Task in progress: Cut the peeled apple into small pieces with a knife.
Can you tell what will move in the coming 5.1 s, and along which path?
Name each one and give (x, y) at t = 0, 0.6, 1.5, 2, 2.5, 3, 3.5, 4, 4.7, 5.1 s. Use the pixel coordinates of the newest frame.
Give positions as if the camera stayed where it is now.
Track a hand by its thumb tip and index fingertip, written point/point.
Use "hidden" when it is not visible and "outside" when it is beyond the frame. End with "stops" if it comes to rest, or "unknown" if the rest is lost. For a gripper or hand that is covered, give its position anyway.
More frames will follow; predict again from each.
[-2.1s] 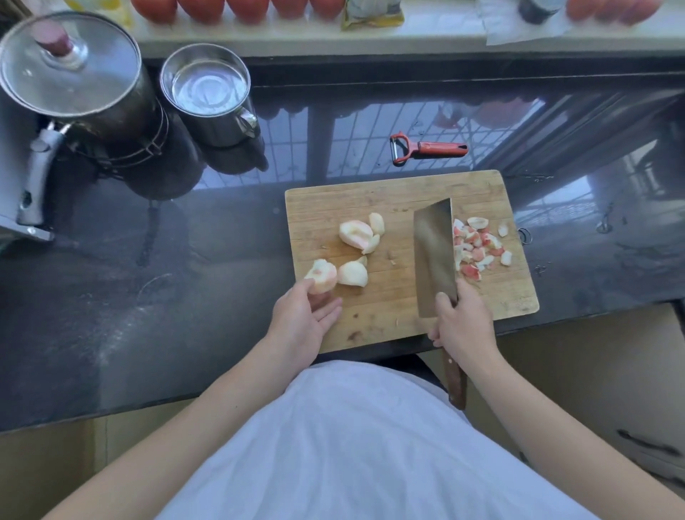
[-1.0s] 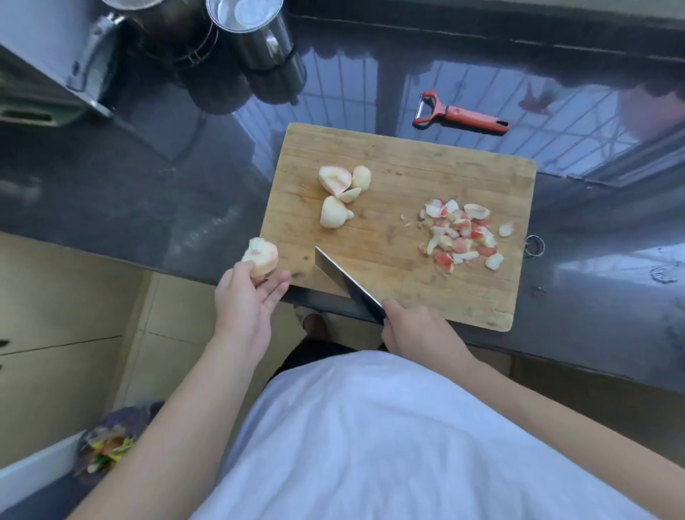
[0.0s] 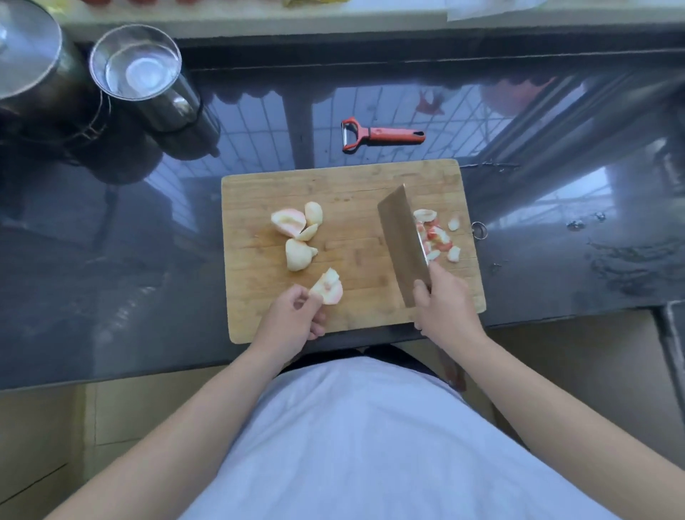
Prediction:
cleaver with wooden handle: (405, 247) (406, 261) (382, 280) (382, 283) (379, 285) (372, 282) (364, 287) (365, 285) (390, 274) (363, 286)
large peeled apple chunk with core: (327, 287) (378, 291) (379, 290) (379, 286) (378, 284) (379, 286) (385, 283) (381, 279) (390, 288) (387, 277)
left hand: (317, 293)/(320, 304) (353, 296)/(340, 298) (359, 280)/(348, 291) (364, 283)/(358, 296) (364, 283)/(357, 295) (362, 283)/(359, 292) (377, 284)/(374, 298) (366, 284)/(366, 296) (366, 281)/(369, 288) (371, 284)/(370, 295)
right hand: (422, 279)/(422, 290) (441, 296)/(455, 311) (425, 312)/(432, 317) (433, 319)/(433, 321) (446, 342)/(436, 329) (431, 319)/(425, 316) (431, 336)/(421, 322) (407, 317)/(414, 312) (427, 290)/(423, 277) (430, 330)/(417, 306)

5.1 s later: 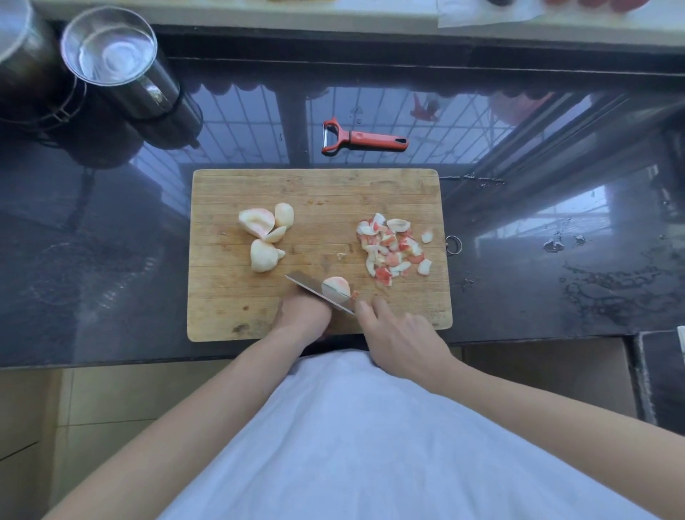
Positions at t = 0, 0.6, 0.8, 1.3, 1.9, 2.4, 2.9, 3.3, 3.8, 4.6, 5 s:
cleaver with wooden handle: (323, 294) (344, 276) (326, 291) (322, 297) (352, 267) (375, 258) (394, 253) (388, 264) (356, 274) (370, 261) (338, 276)
large peeled apple chunk with core: (336, 289) (342, 302) (340, 292) (337, 290) (330, 290) (336, 289) (344, 300) (344, 300) (332, 303) (312, 296) (332, 294)
pink-edged apple wedge: hidden hidden hidden hidden (341, 272) (341, 272) (354, 277) (320, 260) (279, 240) stops
left hand: (333, 292)/(333, 302) (328, 284)/(331, 298) (332, 293)/(332, 302) (333, 293)/(330, 303) (324, 291)/(333, 300) (329, 289)/(312, 296) (344, 271)/(345, 264) (288, 235)/(279, 233) (303, 308)/(314, 293) (303, 293)/(296, 292) (326, 288)/(316, 291)
right hand: (387, 344)/(375, 318) (388, 289)/(379, 269) (384, 320)/(360, 293) (381, 336)/(365, 307) (388, 296)/(384, 287) (402, 290)/(405, 290) (417, 287)/(419, 292) (412, 296)/(419, 305) (385, 305)/(384, 302) (402, 295)/(410, 299) (387, 314)/(380, 308)

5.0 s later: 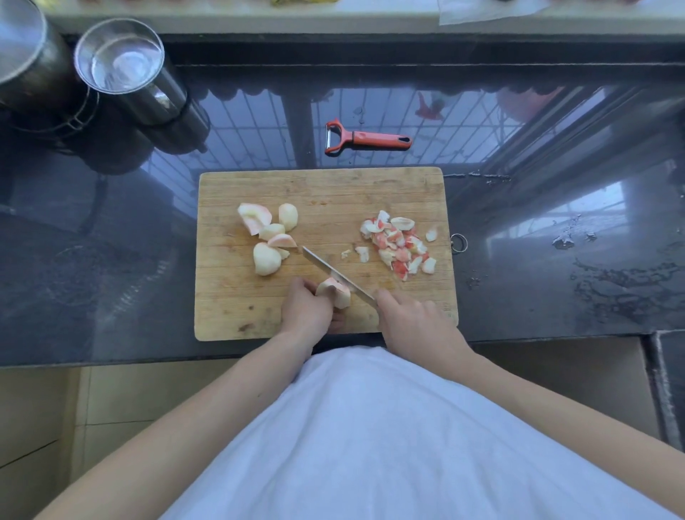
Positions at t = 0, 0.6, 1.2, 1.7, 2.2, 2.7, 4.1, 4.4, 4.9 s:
cleaver with wooden handle: (340, 274) (340, 287) (333, 264) (389, 227) (431, 245) (399, 267) (334, 295) (332, 296) (339, 292)
large peeled apple chunk with core: (334, 293) (336, 292) (334, 295) (338, 296) (338, 296) (342, 293) (343, 292) (344, 290) (352, 288)
thin apple slice: hidden hidden hidden (349, 270) (322, 252) (294, 233) stops
left hand: (330, 287)/(320, 290) (327, 287)/(326, 285) (329, 286)/(324, 291) (340, 260)/(336, 256) (279, 238)/(275, 236) (329, 297)/(326, 290) (351, 296)/(348, 301) (350, 296)/(347, 299) (355, 286)/(342, 287)
right hand: (390, 313)/(383, 306) (402, 313)/(394, 309) (381, 296)/(384, 291) (408, 251)/(397, 243) (444, 275)/(434, 269) (422, 299)/(430, 310) (401, 321)/(394, 323) (399, 325)/(394, 323) (401, 327)/(398, 332)

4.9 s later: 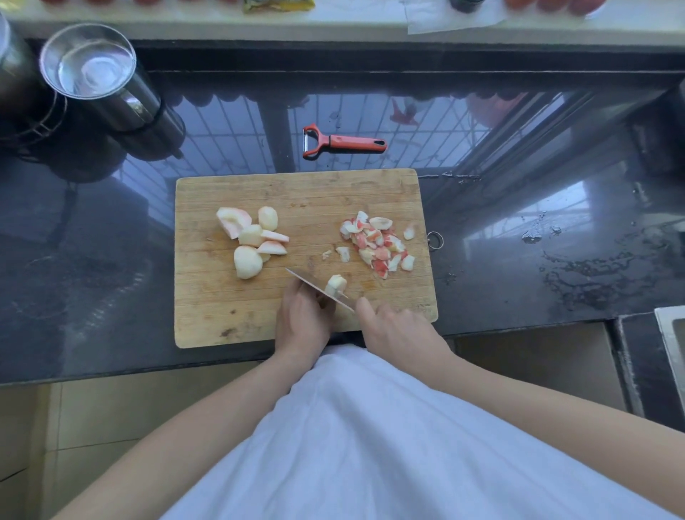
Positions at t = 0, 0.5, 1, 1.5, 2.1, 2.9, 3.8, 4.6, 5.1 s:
cleaver with wooden handle: (321, 291) (315, 287) (353, 274) (336, 269) (330, 281) (360, 266) (404, 251) (341, 283) (326, 289)
large peeled apple chunk with core: (334, 287) (337, 286) (330, 284) (334, 283) (324, 292) (284, 288) (296, 255) (326, 291) (331, 290)
left hand: (337, 285)/(325, 287) (331, 293)/(318, 287) (330, 292)/(327, 287) (332, 293)/(324, 298) (318, 305)/(309, 312) (288, 288)/(288, 291) (298, 260)/(295, 252) (333, 298)/(325, 296) (334, 302)/(337, 298)
right hand: (383, 322)/(380, 327) (376, 324)/(371, 310) (394, 305)/(397, 306) (389, 310)/(378, 300) (385, 316)/(374, 308) (389, 304)/(399, 306) (424, 286)/(424, 288) (390, 336)/(387, 322) (386, 316)/(382, 323)

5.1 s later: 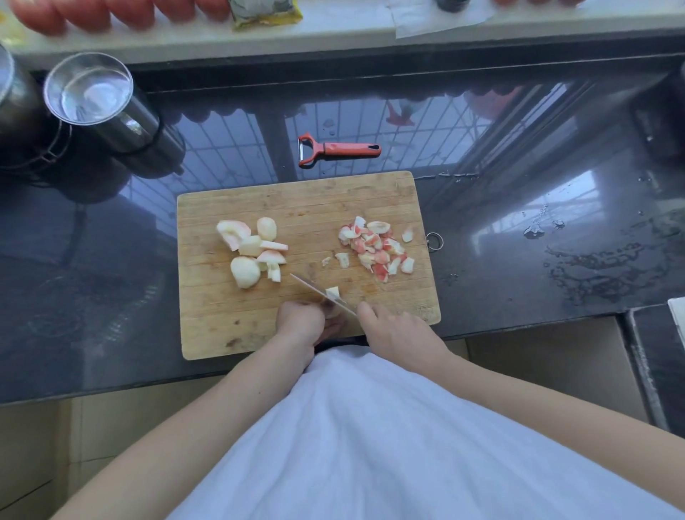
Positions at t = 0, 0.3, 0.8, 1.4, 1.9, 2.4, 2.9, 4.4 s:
cleaver with wooden handle: (325, 296) (320, 291) (341, 279) (363, 277) (422, 245) (403, 255) (437, 258) (454, 260)
large peeled apple chunk with core: (332, 297) (330, 292) (329, 302) (326, 298) (327, 299) (327, 299) (340, 281) (357, 270)
left hand: (335, 309)/(338, 304) (337, 304)/(335, 300) (334, 296)/(326, 305) (324, 299)/(317, 306) (357, 271)/(354, 257) (295, 247)/(297, 247) (340, 291)/(334, 258) (305, 310)/(297, 295)
right hand: (386, 321)/(383, 328) (381, 317)/(375, 319) (375, 301)/(380, 297) (395, 292)/(389, 295) (438, 266)/(429, 264) (426, 278)/(423, 283) (451, 286)/(447, 289) (467, 285)/(458, 281)

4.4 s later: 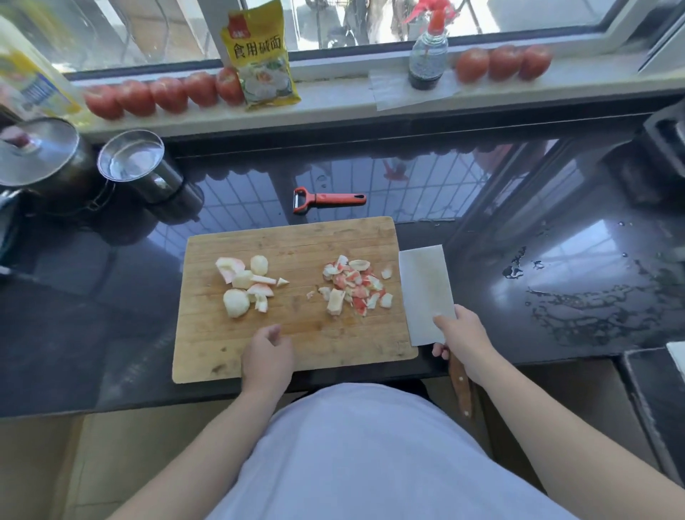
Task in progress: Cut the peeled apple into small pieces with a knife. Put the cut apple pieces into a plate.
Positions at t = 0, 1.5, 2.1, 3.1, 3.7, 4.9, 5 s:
cleaver with wooden handle: (427, 295) (396, 299) (395, 300) (362, 302) (364, 309) (380, 322) (380, 317)
large peeled apple chunk with core: (335, 302) (335, 302) (335, 302) hidden hidden (378, 324) (379, 321)
pile of red apple peels: (355, 285) (355, 285) (355, 285) (345, 275) (357, 276) (374, 291) (377, 288)
left hand: (282, 338)/(278, 324) (282, 356)/(281, 364) (325, 302)/(341, 285) (342, 274)/(334, 259) (353, 277)/(350, 259) (372, 335)/(372, 310) (373, 341)/(373, 314)
right hand: (440, 320)/(433, 315) (407, 318)/(406, 319) (407, 317)/(405, 317) (364, 319)/(372, 320) (359, 326)/(356, 328) (381, 349)/(373, 336) (381, 346)/(372, 331)

